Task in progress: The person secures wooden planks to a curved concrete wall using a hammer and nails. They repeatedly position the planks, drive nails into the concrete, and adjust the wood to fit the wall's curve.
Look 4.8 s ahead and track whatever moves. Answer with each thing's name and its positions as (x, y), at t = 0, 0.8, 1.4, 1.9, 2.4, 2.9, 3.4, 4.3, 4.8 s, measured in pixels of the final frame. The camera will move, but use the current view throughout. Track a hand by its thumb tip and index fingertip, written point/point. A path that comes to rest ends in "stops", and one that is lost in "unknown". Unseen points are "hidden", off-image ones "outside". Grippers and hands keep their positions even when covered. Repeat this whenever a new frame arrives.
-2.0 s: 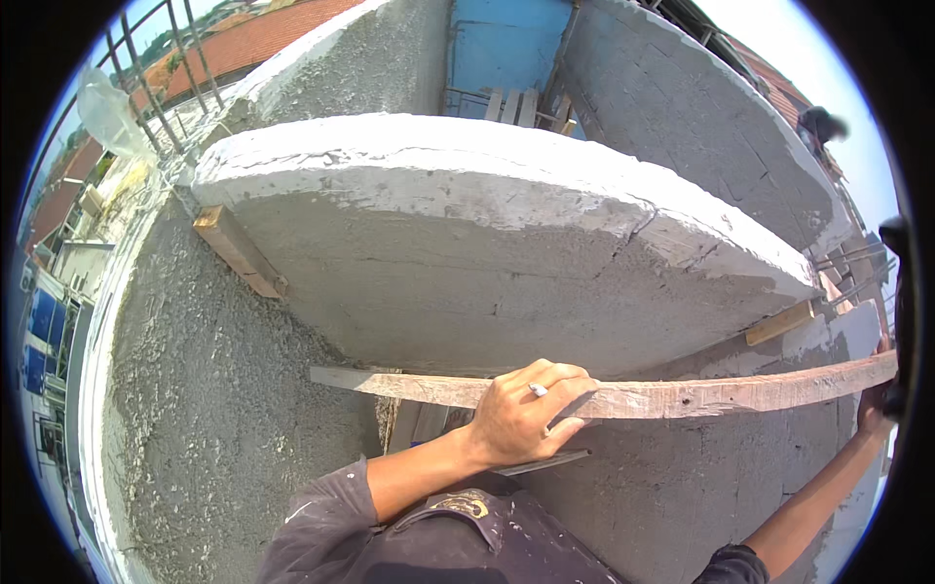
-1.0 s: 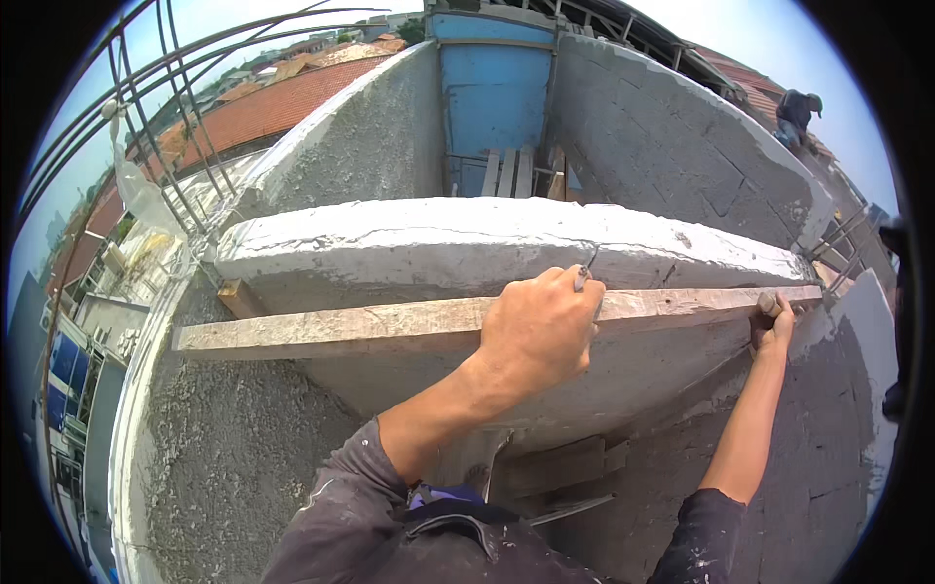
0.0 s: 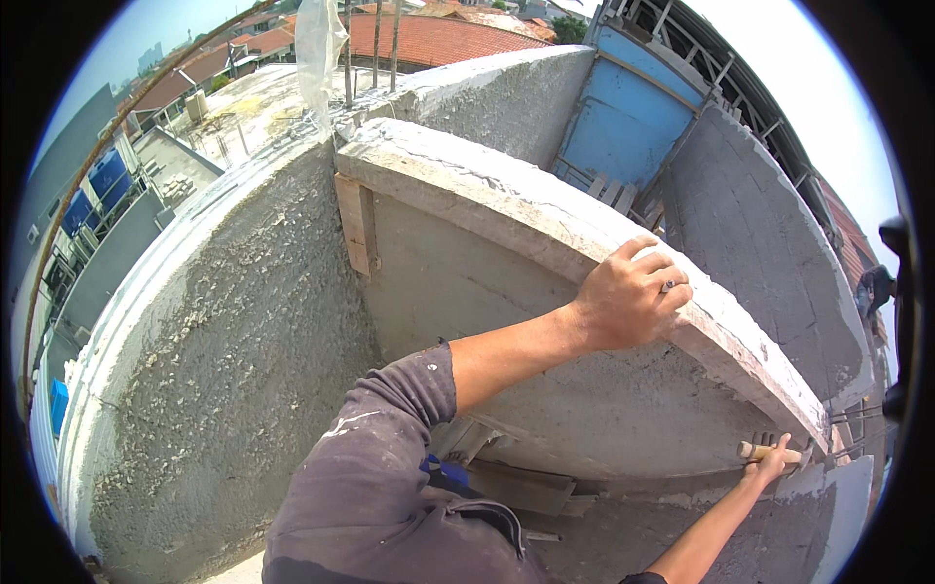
long wooden plank: (650, 302) (699, 334) (737, 362) (720, 348) (699, 331) (715, 341) (646, 295) (583, 259) (617, 269)
claw hammer with wooden handle: (767, 453) (709, 412) (656, 461) (507, 562) (514, 543) (508, 571) (532, 531) outside (473, 566)
white cigarette: (668, 286) (647, 251) (670, 298) (668, 293) (613, 247) (638, 264) (659, 222) hidden hidden
left hand: (687, 313)/(686, 294) (650, 256)/(641, 246) (626, 303)/(668, 282) (631, 307)/(669, 285) (589, 283)/(624, 253) (602, 283)/(639, 258) (672, 294)/(651, 247) (653, 245)/(639, 199) (655, 245)/(639, 202)
right hand: (790, 432)/(781, 436) (693, 410)/(696, 418) (647, 463)/(643, 466) (515, 555)/(506, 560) (513, 538)/(506, 541) (512, 564)/(508, 568) (525, 529)/(521, 532) outside (471, 557)/(465, 561)

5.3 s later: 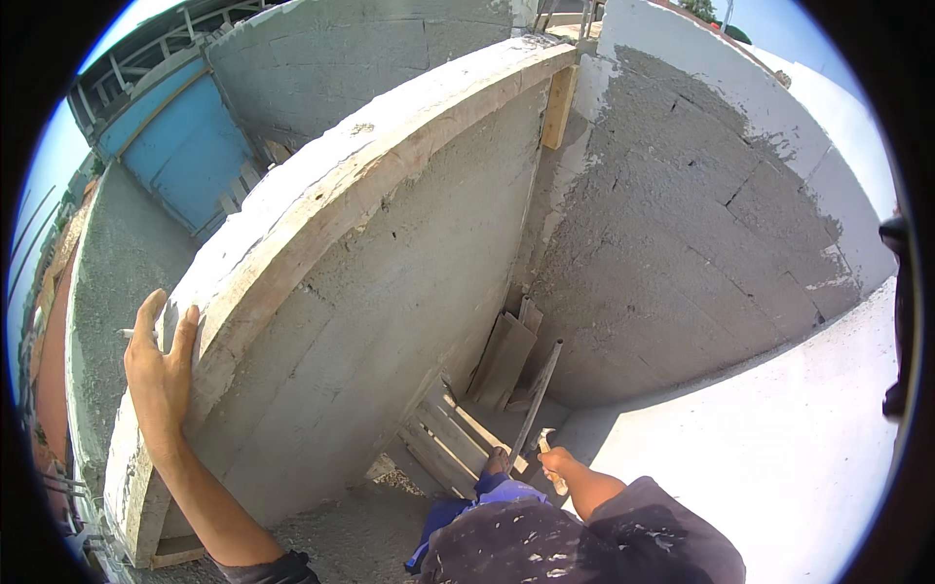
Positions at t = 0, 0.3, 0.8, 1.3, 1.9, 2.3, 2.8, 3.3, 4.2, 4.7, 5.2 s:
long wooden plank: (318, 226) (306, 227) (327, 244) stops
claw hammer with wooden handle: (551, 458) (546, 468) (565, 511) (553, 493) (562, 507) (581, 510) (596, 513) (558, 509) (501, 557) (554, 510) (584, 328)
white cigarette: (127, 333) (140, 309) (442, 566) outside (637, 329) stops
left hand: (191, 308)/(159, 297) (197, 306)/(159, 287) outside unknown
right hand: (537, 456)/(541, 464) (536, 471)/(541, 479) (549, 522)/(555, 520) (545, 501)/(551, 508) (554, 510)/(562, 517) (574, 510)/(574, 521) (590, 508)/(586, 515) (550, 509)/(553, 513) (489, 555)/(487, 564) (544, 508)/(542, 512) (579, 340)/(591, 329)

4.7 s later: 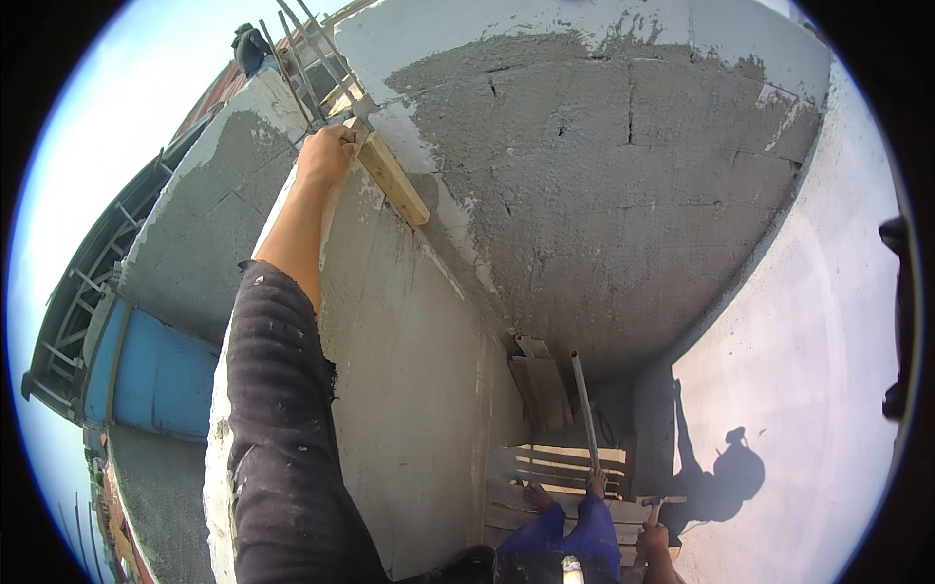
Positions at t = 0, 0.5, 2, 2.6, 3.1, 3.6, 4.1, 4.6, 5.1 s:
claw hammer with wooden handle: (652, 521) (569, 380) (393, 135) (407, 105) (390, 129) (410, 101) (398, 130) (453, 82) (395, 143)
left hand: (353, 146)/(353, 137) (358, 130)/(358, 125) (359, 125)/(354, 116) (361, 132)/(355, 128) (343, 185)/(298, 163) (342, 177)/(314, 174) stops
right hand: (641, 526)/(642, 529) (570, 398)/(578, 373) (396, 148)/(394, 119) (399, 132)/(408, 95) (397, 149)/(392, 119) (401, 124)/(413, 91) (397, 152)/(407, 109) (415, 116)/(441, 77) (397, 166)/(406, 134)

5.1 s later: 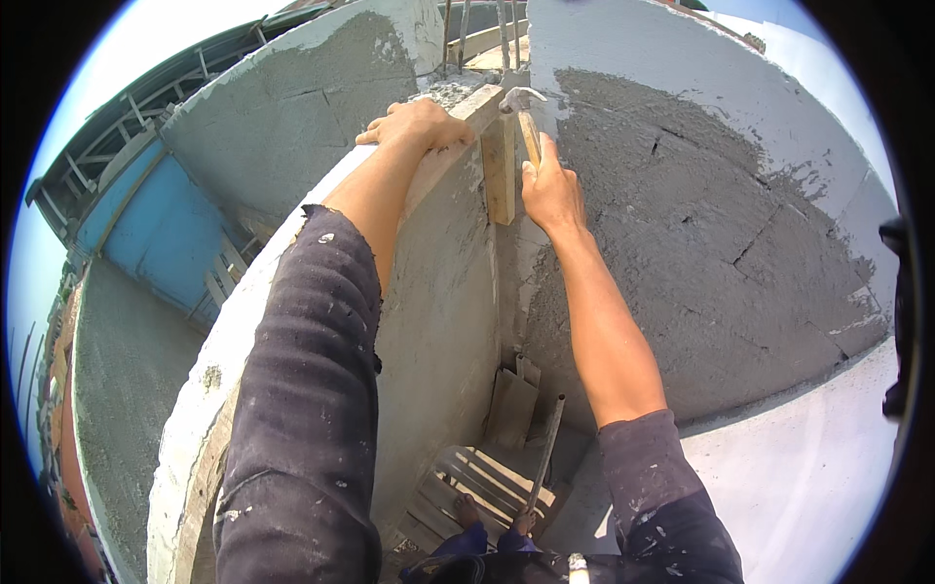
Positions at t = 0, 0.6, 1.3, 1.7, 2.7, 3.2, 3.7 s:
claw hammer with wooden handle: (530, 139) (532, 143) (523, 139) (564, 388) (128, 391) hidden hidden
left hand: (464, 142)/(429, 122) (465, 144)/(430, 125) (462, 144)/(426, 121) (478, 125)/(442, 99) outside/(151, 581) outside/(141, 567) (162, 553)/(150, 531)
right hand: (521, 164)/(545, 136) (522, 166)/(546, 140) (523, 157)/(548, 132) (547, 401)/(553, 399) (132, 429)/(160, 398) unknown

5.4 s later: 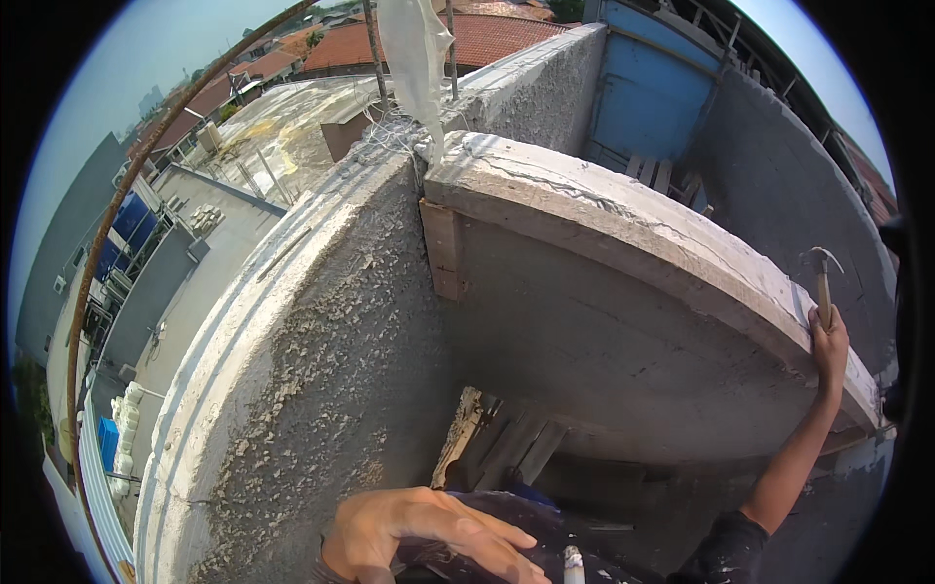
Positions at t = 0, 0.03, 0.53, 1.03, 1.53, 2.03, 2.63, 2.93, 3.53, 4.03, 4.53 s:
claw hammer with wooden handle: (824, 296) (821, 297) (813, 293) (789, 296) (785, 311) (796, 327) (807, 329) stops
white cigarette: (574, 566) (574, 566) (682, 562) (665, 390) (608, 228) (557, 138) (600, 143) (603, 138) (601, 138) (562, 167) (545, 358)
small metal nail: hidden hidden hidden hidden hidden hidden hidden hidden hidden (600, 463) (626, 391)
left hand: (393, 558)/(491, 493) (391, 579)/(507, 515) outside/(771, 473) (622, 171)/(610, 135) (589, 169)/(574, 141) (614, 190)/(593, 148) (638, 199)/(609, 166) (637, 195)/(611, 162) (637, 194)/(609, 162) (631, 194)/(620, 172) (623, 400)/(621, 387)
right hand: (817, 307)/(821, 310) (815, 309)/(819, 311) (803, 306)/(810, 306) (785, 317)/(796, 291) (790, 309)/(794, 311) (809, 330)/(813, 319) outside/(539, 575) (557, 552)/(554, 547) (545, 544)/(545, 539) (611, 468)/(615, 461) (634, 388)/(637, 379)

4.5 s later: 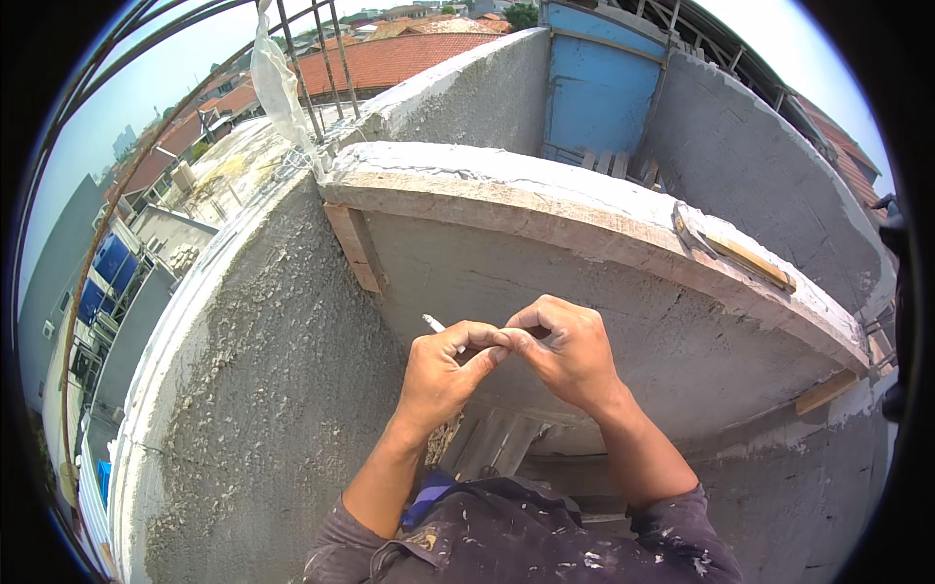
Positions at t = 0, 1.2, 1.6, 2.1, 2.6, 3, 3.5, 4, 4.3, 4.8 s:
claw hammer with wooden handle: (738, 255) (522, 227) (324, 193) (309, 179) (318, 208) (308, 198) (295, 178) (305, 184) (318, 182) (342, 176)
white cigarette: (437, 326) (303, 236) (301, 232) (303, 238) (312, 238) (308, 232) (303, 226) (304, 226) (303, 226) (360, 254)
small metal nail: (505, 340) (300, 203) (304, 203) (307, 199) (303, 216) (296, 209) (299, 202) (303, 197) stops
left hand: (506, 351)/(504, 339) (327, 196)/(324, 198) (329, 192)/(324, 194) (329, 193)/(327, 197) (332, 195)/(329, 198) (330, 191)/(328, 195) (330, 187)/(326, 190) (330, 187)/(328, 191) (332, 188)/(330, 191) (379, 192)/(389, 212)
right hand: (508, 334)/(515, 327) (544, 249)/(552, 234) (369, 202)/(347, 171) (369, 198)/(320, 164) (383, 207)/(326, 194) (365, 201)/(318, 176) (345, 193)/(304, 168) (354, 190)/(315, 161) (363, 193)/(339, 158) (381, 196)/(364, 151)

